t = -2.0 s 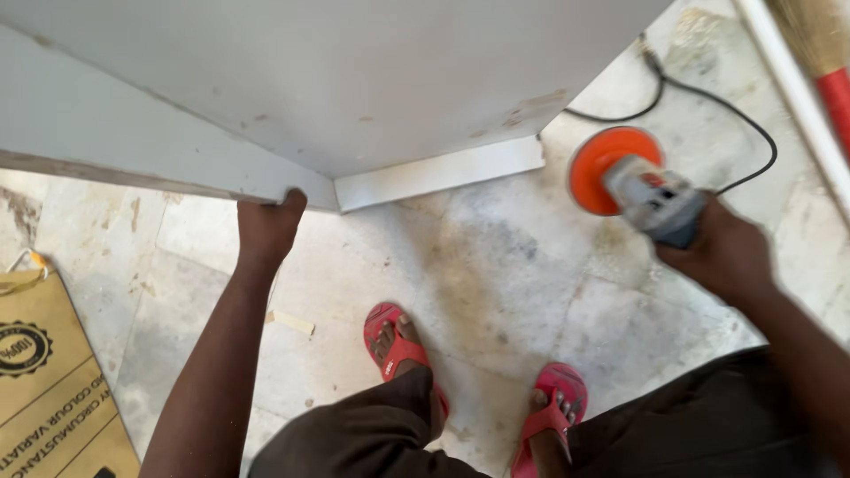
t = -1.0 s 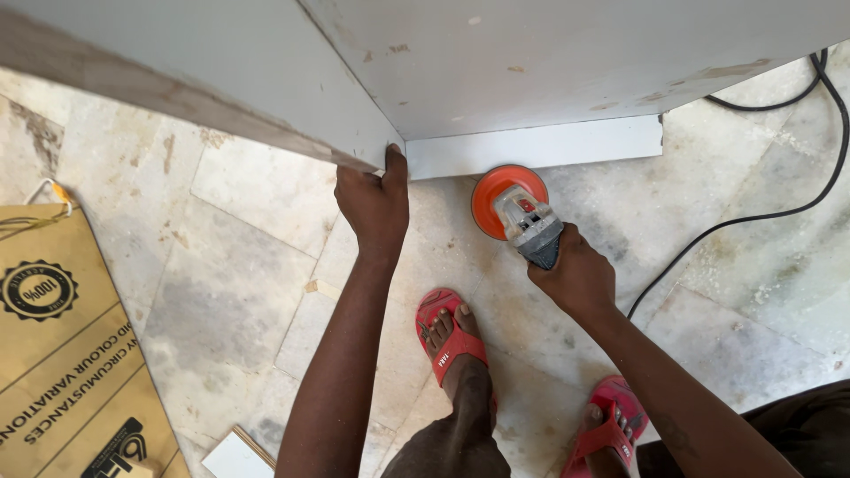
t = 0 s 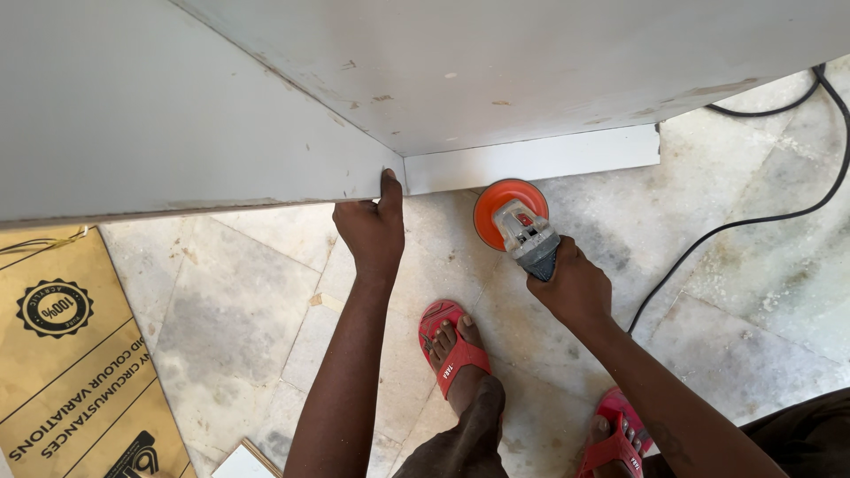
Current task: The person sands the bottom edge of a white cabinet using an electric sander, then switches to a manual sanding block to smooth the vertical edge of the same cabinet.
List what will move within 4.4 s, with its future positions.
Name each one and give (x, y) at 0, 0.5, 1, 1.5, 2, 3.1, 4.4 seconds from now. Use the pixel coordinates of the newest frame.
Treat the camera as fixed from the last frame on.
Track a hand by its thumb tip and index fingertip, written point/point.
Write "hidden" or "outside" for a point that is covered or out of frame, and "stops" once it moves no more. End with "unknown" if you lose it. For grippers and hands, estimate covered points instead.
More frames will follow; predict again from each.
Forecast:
angle grinder with orange sanding disc: (530, 242) (561, 238) (591, 236) (643, 231) (633, 228) (679, 223) (652, 223)
right hand: (533, 276)/(562, 245) (557, 271)/(589, 248) (582, 270)/(616, 255) (625, 264)/(664, 254) (618, 262)/(655, 249) (652, 256)/(697, 245) (633, 256)/(672, 243)

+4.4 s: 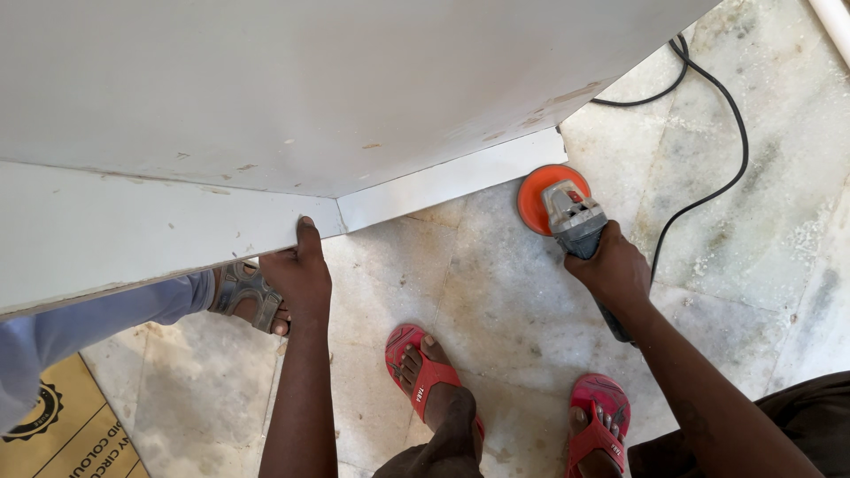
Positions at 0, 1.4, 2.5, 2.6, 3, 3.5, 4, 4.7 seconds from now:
angle grinder with orange sanding disc: (578, 226) (515, 242) (551, 230) (556, 229) (575, 226) (598, 218) (550, 242) (488, 254)
left hand: (306, 221)/(310, 224) (305, 222)/(315, 240) (303, 222)/(311, 244) (302, 222)/(311, 244) (300, 220)/(310, 241) (298, 220)/(308, 238) (305, 223)/(310, 235) (311, 224)/(316, 236)
right hand: (569, 260)/(601, 241) (516, 272)/(543, 249) (544, 264)/(575, 244) (548, 263)/(580, 244) (565, 258)/(599, 240) (582, 247)/(618, 231) (543, 275)/(575, 254) (491, 286)/(516, 256)

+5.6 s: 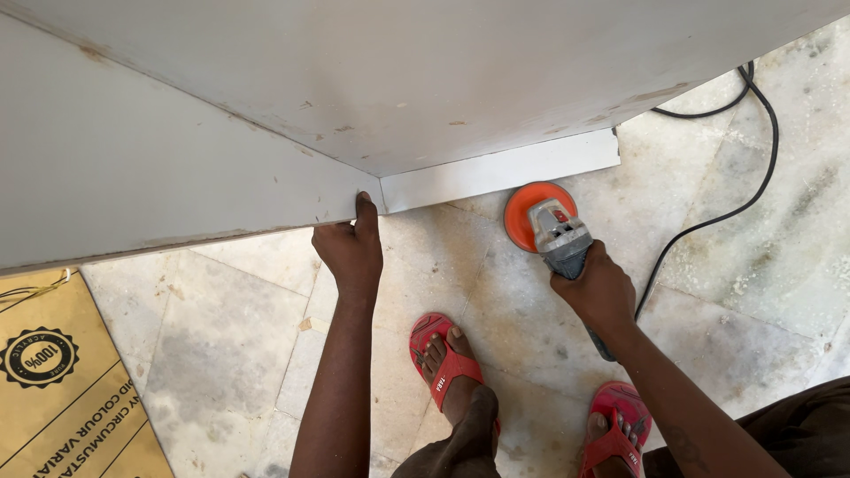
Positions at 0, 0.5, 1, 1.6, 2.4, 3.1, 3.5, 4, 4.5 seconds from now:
angle grinder with orange sanding disc: (563, 244) (569, 254) (491, 263) (507, 259) (555, 263) (499, 264) (523, 263) (488, 262) (513, 262)
left hand: (363, 196)/(365, 209) (363, 202)/(365, 209) (376, 206)/(376, 221) (373, 209)/(373, 219) (376, 210)/(376, 220) stops
right hand: (554, 277)/(585, 260) (559, 285)/(592, 266) (497, 296)/(522, 263) (508, 292)/(536, 262) (545, 295)/(578, 276) (503, 297)/(528, 264) (522, 296)/(550, 267) (495, 296)/(518, 263) (517, 297)/(544, 265)

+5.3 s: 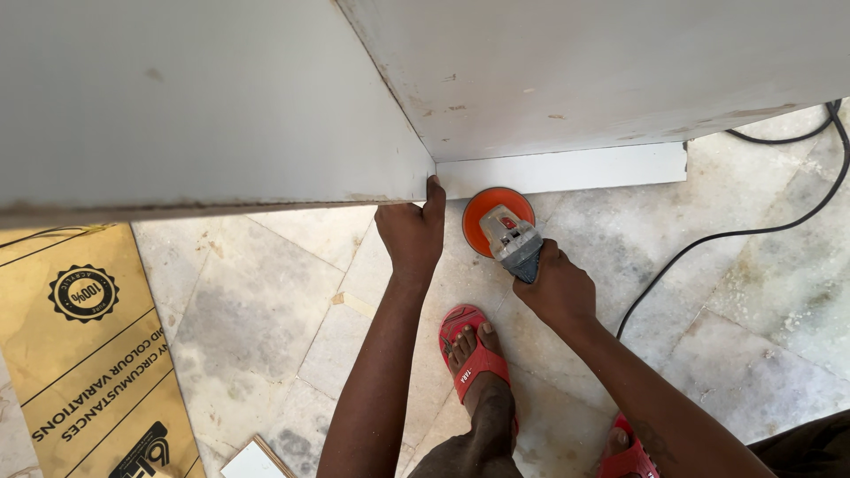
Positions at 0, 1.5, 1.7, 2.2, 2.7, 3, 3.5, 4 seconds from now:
angle grinder with orange sanding disc: (515, 247) (565, 258) (527, 254) (489, 246) (485, 243) (485, 239) (497, 239) (543, 245)
right hand: (520, 280)/(546, 252) (559, 290)/(592, 262) (529, 287)/(556, 255) (500, 280)/(518, 250) (497, 275)/(512, 242) (496, 271)/(513, 240) (506, 273)/(525, 243) (546, 278)/(573, 252)

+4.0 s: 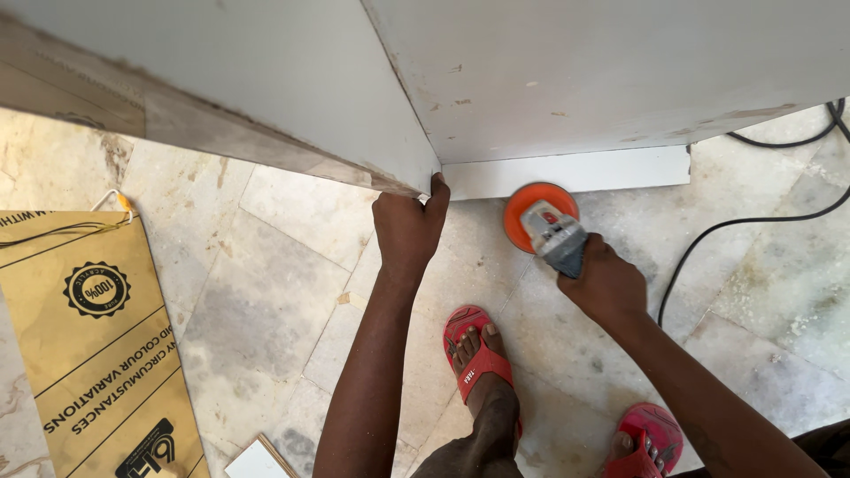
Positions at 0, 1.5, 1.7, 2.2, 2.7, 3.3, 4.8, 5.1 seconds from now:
angle grinder with orange sanding disc: (560, 242) (631, 305) (608, 318) (505, 332) (480, 332) (624, 315) (794, 384) (594, 303)
left hand: (440, 178)/(434, 190) (377, 185)/(373, 185) (313, 163)/(278, 166) (268, 104)/(251, 111) (269, 92)/(260, 97) (314, 44)/outside (363, 78)/(326, 53) (375, 117)/(348, 92)
right hand: (563, 275)/(592, 249) (569, 323)/(586, 285) (547, 325)/(559, 289) (472, 320)/(478, 291) (469, 302)/(468, 294) (585, 273)/(572, 254) (676, 299)/(675, 272) (548, 280)/(571, 255)

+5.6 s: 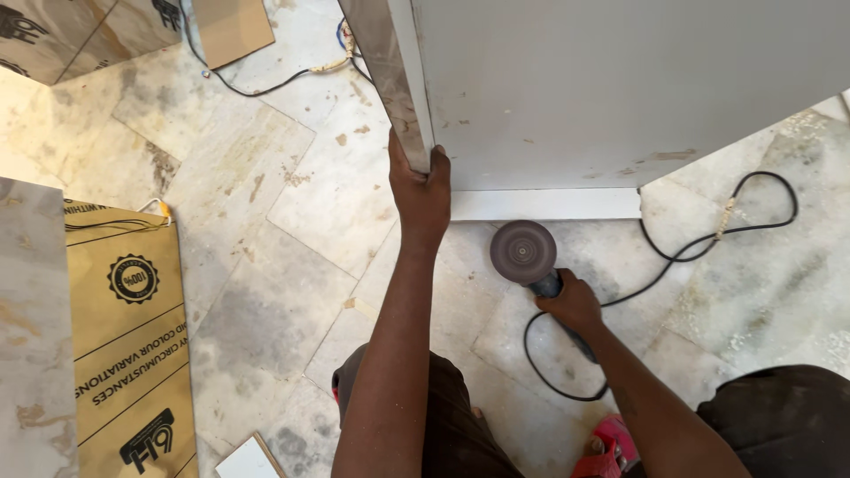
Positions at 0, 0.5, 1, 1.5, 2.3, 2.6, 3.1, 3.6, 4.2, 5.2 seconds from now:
angle grinder with orange sanding disc: (545, 281) (592, 270) (681, 274) (701, 281) (703, 274) stops
left hand: (439, 149)/(414, 113) (433, 146)/(414, 125) (430, 142)/(424, 131) (427, 143)/(417, 132) (429, 146)/(409, 124) (421, 147)/(389, 116) (395, 100)/(367, 23) unknown
right hand: (537, 300)/(554, 274) (583, 291)/(592, 259) (659, 290)/(675, 271) (682, 303)/(717, 267) (637, 306)/(660, 299) (402, 182)/(445, 140) (313, 51)/outside (333, 141)/(363, 68) unknown

